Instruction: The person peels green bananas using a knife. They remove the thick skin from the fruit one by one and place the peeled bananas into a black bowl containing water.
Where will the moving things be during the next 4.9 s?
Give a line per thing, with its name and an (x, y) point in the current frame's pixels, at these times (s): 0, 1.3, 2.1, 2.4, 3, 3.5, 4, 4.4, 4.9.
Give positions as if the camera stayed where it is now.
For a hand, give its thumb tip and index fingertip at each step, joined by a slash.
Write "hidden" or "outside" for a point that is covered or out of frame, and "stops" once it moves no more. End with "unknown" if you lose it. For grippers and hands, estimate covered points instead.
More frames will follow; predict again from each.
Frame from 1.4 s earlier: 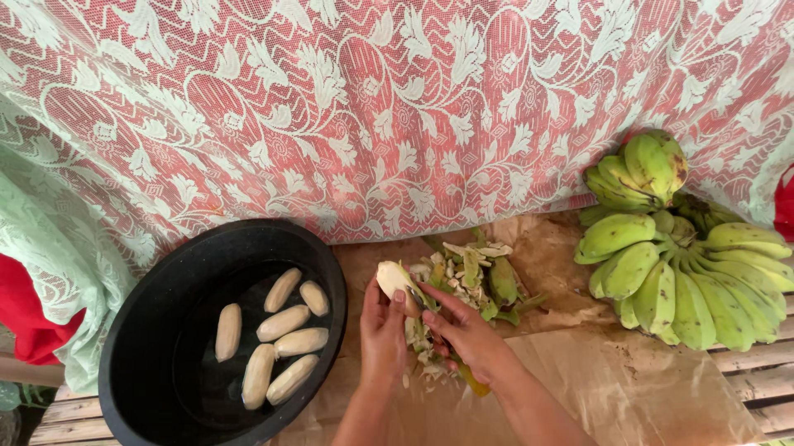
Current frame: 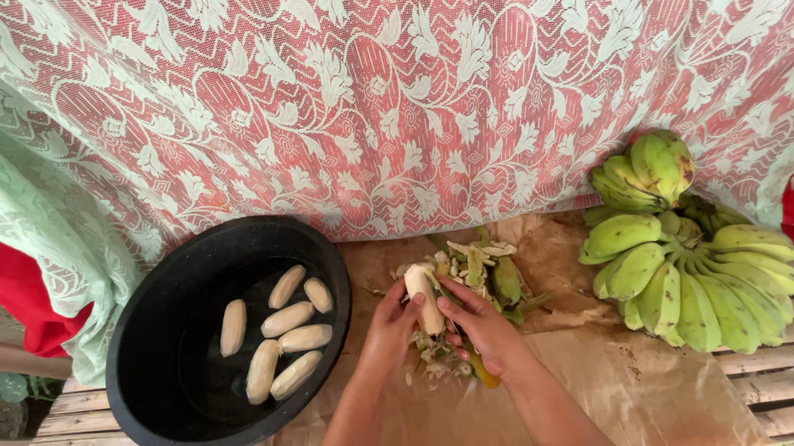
peeled banana: (423, 297) (388, 284) (401, 287) (400, 287) (409, 294) (404, 295) (395, 293) (404, 302) (404, 313)
yellow-handled knife: (466, 348) (453, 357) (478, 333) (472, 350) (457, 352) (457, 346) (446, 307) (433, 318) (441, 310)
left hand: (417, 298)/(415, 278) (388, 291)/(380, 272) (396, 289)/(398, 267) (392, 289)/(397, 268) (402, 298)/(403, 275) (395, 300)/(398, 274) (381, 292)/(395, 273) (389, 301)/(409, 283) (388, 304)/(411, 294)
right hand: (442, 301)/(439, 280) (426, 313)/(421, 288) (451, 298)/(448, 276) (437, 308)/(438, 273) (435, 304)/(429, 276) (441, 295)/(425, 278) (430, 300)/(439, 257) (414, 326)/(417, 275) (428, 319)/(424, 275)

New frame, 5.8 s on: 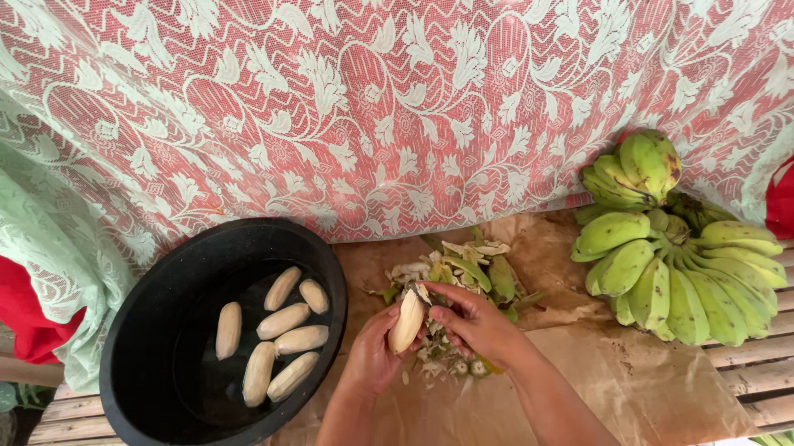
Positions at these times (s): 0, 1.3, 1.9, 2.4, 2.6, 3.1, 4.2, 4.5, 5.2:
peeled banana: (407, 320) (408, 319) (412, 322) (413, 323) (408, 311) (411, 310) (391, 302) (400, 313) (400, 311)
yellow-handled knife: (459, 332) (475, 340) (482, 348) (477, 346) (478, 347) (467, 336) (433, 333) (436, 322) (430, 320)
left hand: (393, 310)/(417, 304) (409, 325)/(412, 302) (416, 335)/(412, 307) (419, 339)/(414, 310) (413, 327)/(404, 299) (417, 322)/(408, 300) (375, 301)/(389, 283) (380, 309)/(398, 291) (378, 305)/(402, 299)
right hand: (430, 312)/(421, 283) (451, 322)/(432, 297) (457, 326)/(434, 303) (452, 315)/(434, 305) (448, 317)/(433, 298) (445, 304)/(441, 284) (416, 340)/(424, 291) (418, 328)/(420, 279) (415, 333)/(414, 280)

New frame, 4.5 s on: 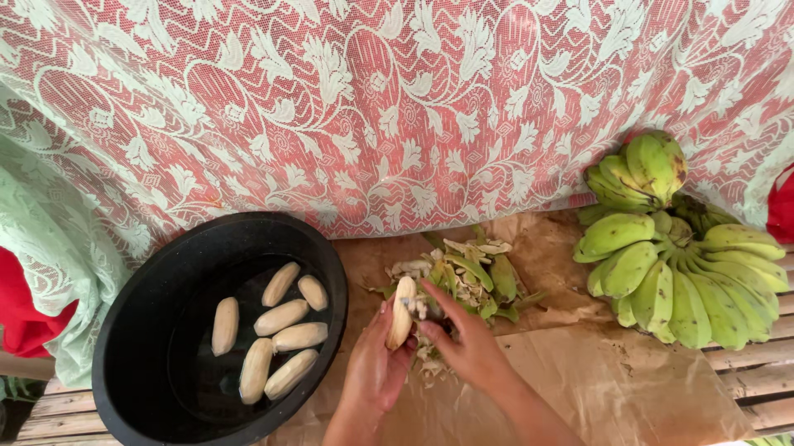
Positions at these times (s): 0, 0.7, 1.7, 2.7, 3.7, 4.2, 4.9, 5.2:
peeled banana: (401, 312) (401, 310) (409, 322) (382, 308) (384, 305) (388, 296) (394, 300) (400, 302)
yellow-handled knife: (438, 322) (432, 320) (441, 326) (429, 341) (435, 340) (453, 343) (429, 333) (430, 341)
left hand: (381, 307)/(399, 290) (379, 304)/(403, 298) (391, 317)/(407, 300) (394, 322)/(377, 290) (395, 317)/(377, 291) (379, 302)/(382, 280) (376, 296)/(398, 289) (382, 297)/(403, 293)
right hand: (420, 327)/(423, 278) (416, 332)/(416, 279) (425, 342)/(421, 293) (414, 328)/(422, 290) (420, 313)/(419, 287) (435, 305)/(424, 286) (419, 342)/(412, 299) (420, 357)/(419, 293)

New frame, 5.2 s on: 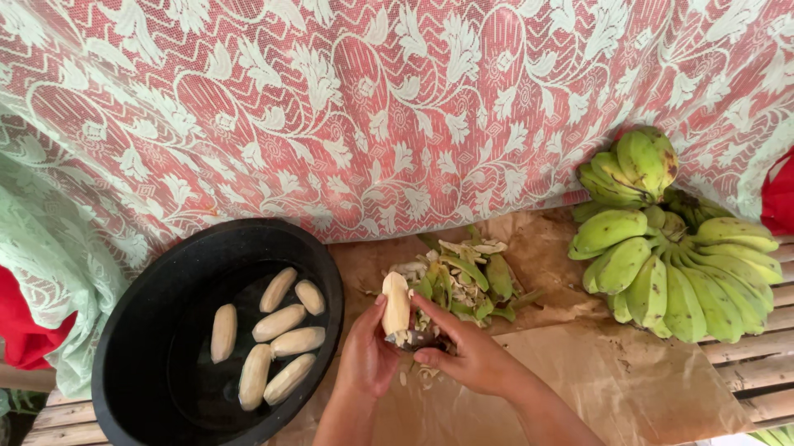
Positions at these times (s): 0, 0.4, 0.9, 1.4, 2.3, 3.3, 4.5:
peeled banana: (396, 305) (400, 308) (407, 320) (395, 308) (408, 323) (397, 310) (396, 311)
yellow-handled knife: (426, 342) (430, 334) (444, 320) (429, 336) (448, 303) (420, 336) (421, 342)
left hand: (378, 300)/(399, 295) (383, 302)/(404, 297) (395, 311)/(410, 294) (376, 301)/(396, 291) (392, 316)/(412, 298) (378, 303)/(399, 296) (378, 302)/(401, 292)
right hand: (416, 358)/(414, 295) (421, 352)/(419, 291) (431, 332)/(428, 276) (417, 352)/(422, 296) (431, 310)/(437, 263) (409, 352)/(424, 285) (409, 359)/(421, 294)

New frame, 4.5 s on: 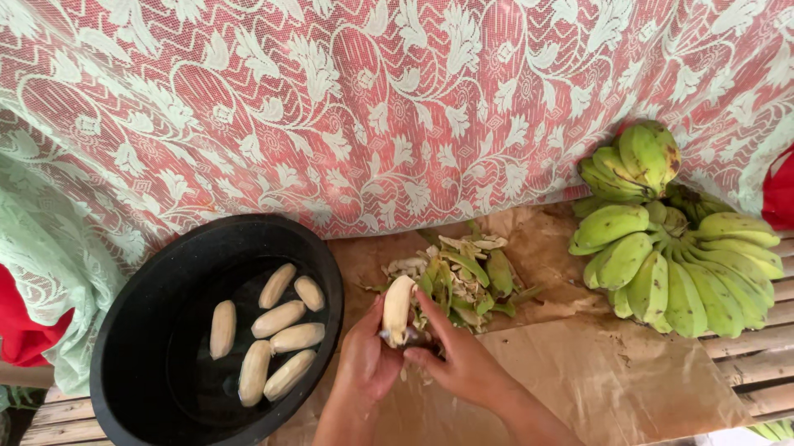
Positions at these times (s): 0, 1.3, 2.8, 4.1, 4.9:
peeled banana: (397, 310) (391, 303) (406, 325) (399, 331) (401, 337)
yellow-handled knife: (422, 341) (448, 338) (446, 298) (433, 331) (447, 313)
left hand: (378, 301)/(401, 291) (371, 304)/(385, 287) (389, 309)/(406, 294) (383, 309)/(400, 307) (388, 313)/(407, 312)
right hand: (410, 358)/(422, 292) (444, 290)/(422, 287) (427, 300)/(437, 253) (420, 346)/(424, 288) (425, 315)/(418, 280)

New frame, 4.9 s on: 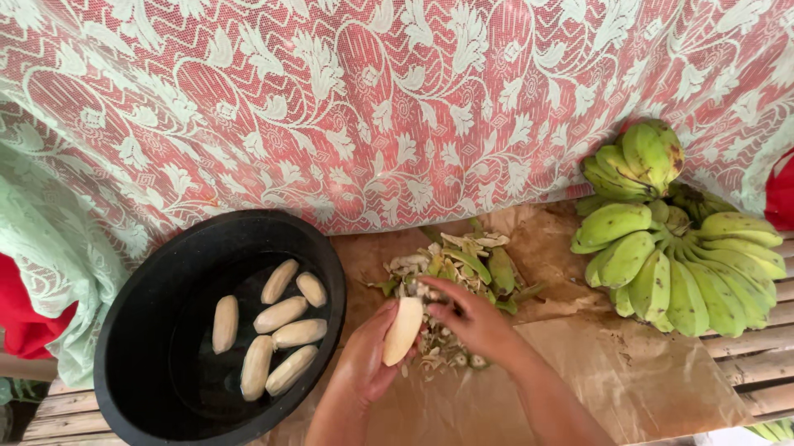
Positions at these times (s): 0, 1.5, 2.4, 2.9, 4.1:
peeled banana: (402, 331) (400, 326) (406, 328) (406, 335) (279, 290)
yellow-handled knife: (448, 307) (448, 305) (452, 313) (461, 342) (446, 313)
left hand: (390, 307)/(408, 306) (392, 298)/(408, 297) (402, 301)/(417, 300) (406, 303)/(419, 306) (409, 291)/(375, 254)
right hand: (426, 309)/(420, 274) (427, 308)/(419, 280) (429, 317)/(423, 278) (437, 335)/(423, 304) (442, 332)/(451, 276)

